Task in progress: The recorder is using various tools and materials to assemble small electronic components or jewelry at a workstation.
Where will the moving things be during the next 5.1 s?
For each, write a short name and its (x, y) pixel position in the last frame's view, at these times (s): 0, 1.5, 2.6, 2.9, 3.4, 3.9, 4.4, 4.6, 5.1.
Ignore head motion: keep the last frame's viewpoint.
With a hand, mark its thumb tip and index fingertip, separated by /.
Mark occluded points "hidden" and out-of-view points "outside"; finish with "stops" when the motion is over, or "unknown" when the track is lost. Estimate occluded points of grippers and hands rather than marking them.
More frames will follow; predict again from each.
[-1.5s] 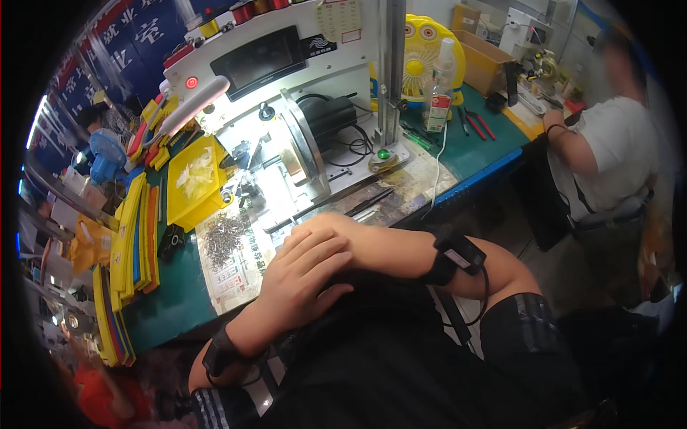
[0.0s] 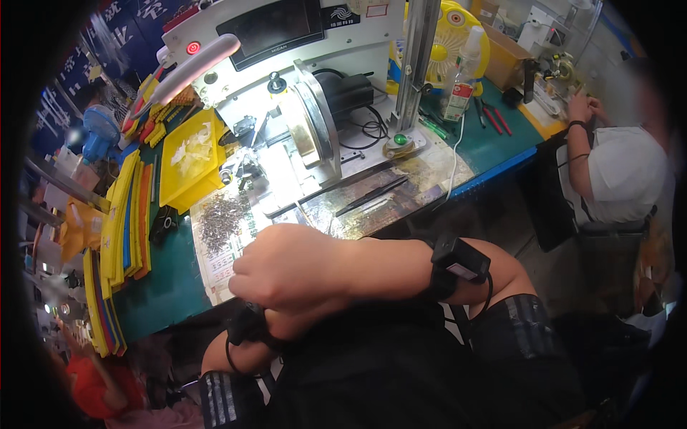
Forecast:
left hand: (370, 301)/(384, 278) (385, 323)/(388, 309) (429, 283)/(449, 267) (417, 277)/(437, 257) (277, 214)/(271, 211) (289, 170)/(292, 176) (308, 174)/(300, 173) (286, 170)/(288, 174) (271, 179)/(263, 177)
right hand: (273, 290)/(272, 278) (288, 246)/(292, 239) (272, 230)/(279, 224) (264, 211)/(266, 202) (253, 289)/(216, 283) (235, 358)/(211, 361) (241, 375)/(214, 376) (263, 360)/(239, 365) (247, 358)/(228, 362)

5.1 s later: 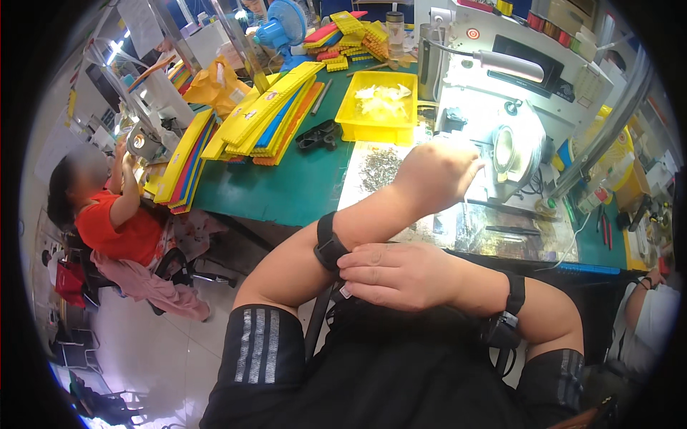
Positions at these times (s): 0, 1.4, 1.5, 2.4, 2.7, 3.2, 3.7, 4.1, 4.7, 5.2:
thin white strip: hidden hidden hidden hidden hidden hidden hidden (463, 199) (501, 191) (506, 188)
left hand: (479, 169)/(470, 164) (413, 148)/(418, 125) (413, 133)/(418, 115) (451, 194)/(461, 194) (442, 253)/(452, 250) (457, 135)/(463, 140) (456, 191)/(464, 189) (446, 191)/(454, 187) stops
right hand: (368, 293)/(349, 286) (461, 144)/(451, 134) (463, 146)/(456, 143) (464, 177)/(459, 179) (460, 187)/(455, 195) (457, 147)/(455, 155) (470, 181)/(457, 188) (473, 215)/(468, 199) (500, 206)/(502, 198) (505, 203)/(508, 198)

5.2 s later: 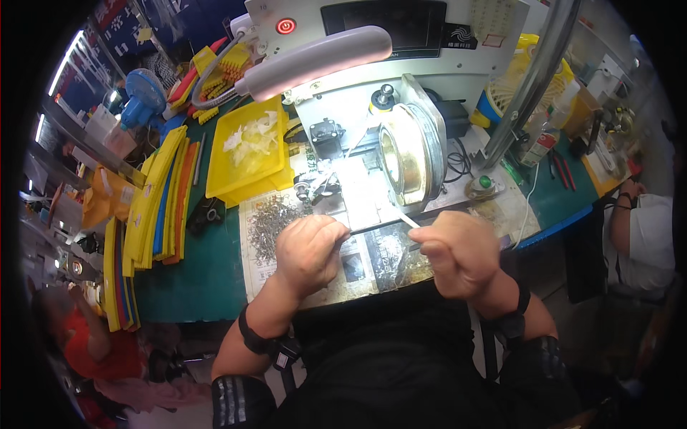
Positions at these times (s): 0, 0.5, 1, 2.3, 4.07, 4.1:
left hand: (339, 234)/(343, 231) (341, 235)/(342, 233) (328, 234)/(332, 232) (293, 211)/(288, 206) (264, 197)/(263, 207) (265, 196)/(263, 207)
right hand: (412, 239)/(412, 232) (463, 215)/(478, 175) (461, 203)/(478, 171) (463, 198)/(475, 175) (458, 192)/(469, 173) (459, 192)/(470, 173)

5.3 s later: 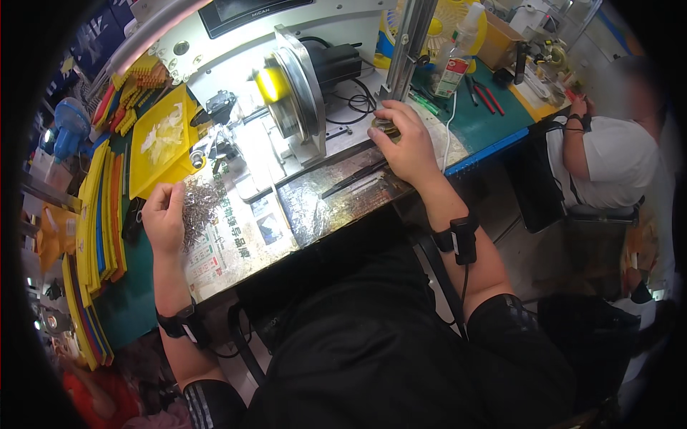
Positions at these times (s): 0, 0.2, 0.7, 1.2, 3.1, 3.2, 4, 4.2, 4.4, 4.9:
black tweezers: (354, 179) (354, 179) (354, 179) (352, 195) (353, 163) stops
tiny wound metal component: hidden hidden hidden (206, 168) hidden hidden hidden (250, 183) (257, 185) (240, 190)
left hand: (179, 184)/(179, 199) (179, 184)/(181, 198) (163, 186)/(164, 159) (196, 171)/(205, 161) (211, 175)/(207, 167) (225, 183)/(223, 178) (235, 201)/(227, 196) (245, 186)/(241, 183) (250, 189)/(243, 187) (241, 197)/(236, 194)
right hand: (372, 133)/(379, 115) (372, 133)/(378, 116) (384, 150)/(384, 135) (355, 200)/(358, 188) (246, 188)/(249, 169) (232, 169)/(239, 155) (258, 196)/(258, 201) (256, 173)/(252, 182) (269, 184)/(268, 169) (312, 197)/(300, 176)

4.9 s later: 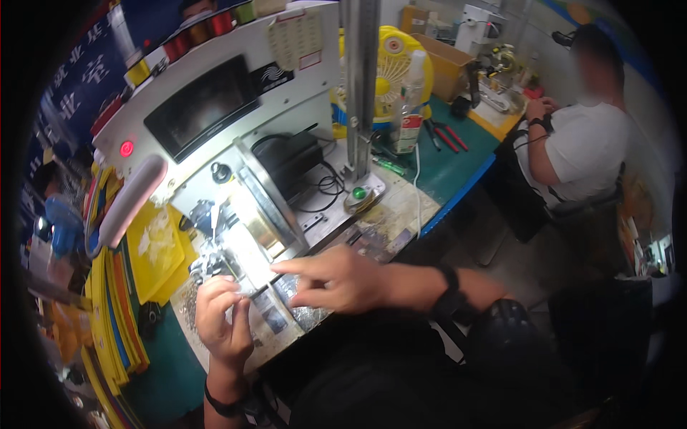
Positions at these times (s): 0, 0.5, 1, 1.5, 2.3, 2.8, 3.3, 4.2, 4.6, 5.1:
small white glue bottle with green nozzle: (416, 68) (420, 54) (303, 251) (236, 263) (235, 262) (295, 281) (241, 318) (253, 313) (219, 316) (206, 309)
green thread snips: (385, 153) (385, 153) hidden hidden hidden hidden hidden (442, 148) (251, 294) (159, 248)
tiny wound metal component: (243, 294) (248, 290) (259, 287) (260, 287) (260, 287) (252, 292) hidden hidden hidden hidden
left hand: (245, 300)/(241, 299) (243, 295)/(242, 294) (254, 289)/(248, 290) (257, 291)/(252, 292) (257, 293)/(253, 294) (249, 299)/(243, 298) (219, 289)/(225, 290) (238, 288)/(241, 289) (206, 276)/(218, 284) (197, 273)/(206, 277)
right hand: (307, 290)/(292, 273) (419, 55)/(428, 55) (363, 249)/(342, 199) (280, 258)/(272, 212) (277, 259)/(270, 215) (309, 288)/(292, 267) (320, 272)/(316, 272) (454, 134)/(434, 133) (288, 302)/(271, 257) (169, 272)/(175, 221)

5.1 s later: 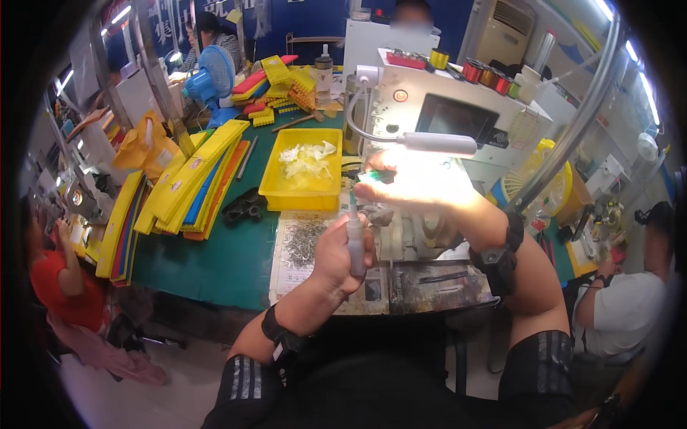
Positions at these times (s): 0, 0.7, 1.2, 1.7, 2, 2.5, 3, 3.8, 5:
small white glue bottle with green nozzle: (355, 242) (351, 238) (350, 236) (349, 236) (355, 249) (371, 272) (396, 275) (483, 261) (468, 235)
green thread snips: (375, 176) (362, 177) (361, 177) (361, 178) (465, 264) (511, 239) hidden hidden hidden
left hand: (355, 213)/(363, 222) (348, 212)/(357, 217) (348, 209)/(355, 217) (348, 210)/(353, 218) (352, 223)/(358, 229) (372, 245)/(371, 246) (393, 253)/(391, 249) (399, 257)/(394, 256) (398, 260)/(395, 259)
right hand: (357, 196)/(372, 168) (355, 191)/(366, 171) (355, 194)/(366, 176) (355, 200)/(365, 172) (470, 268)/(457, 246) (506, 245)/(514, 242) (393, 290)/(404, 269) (470, 272)/(482, 245) (447, 243)/(462, 226)

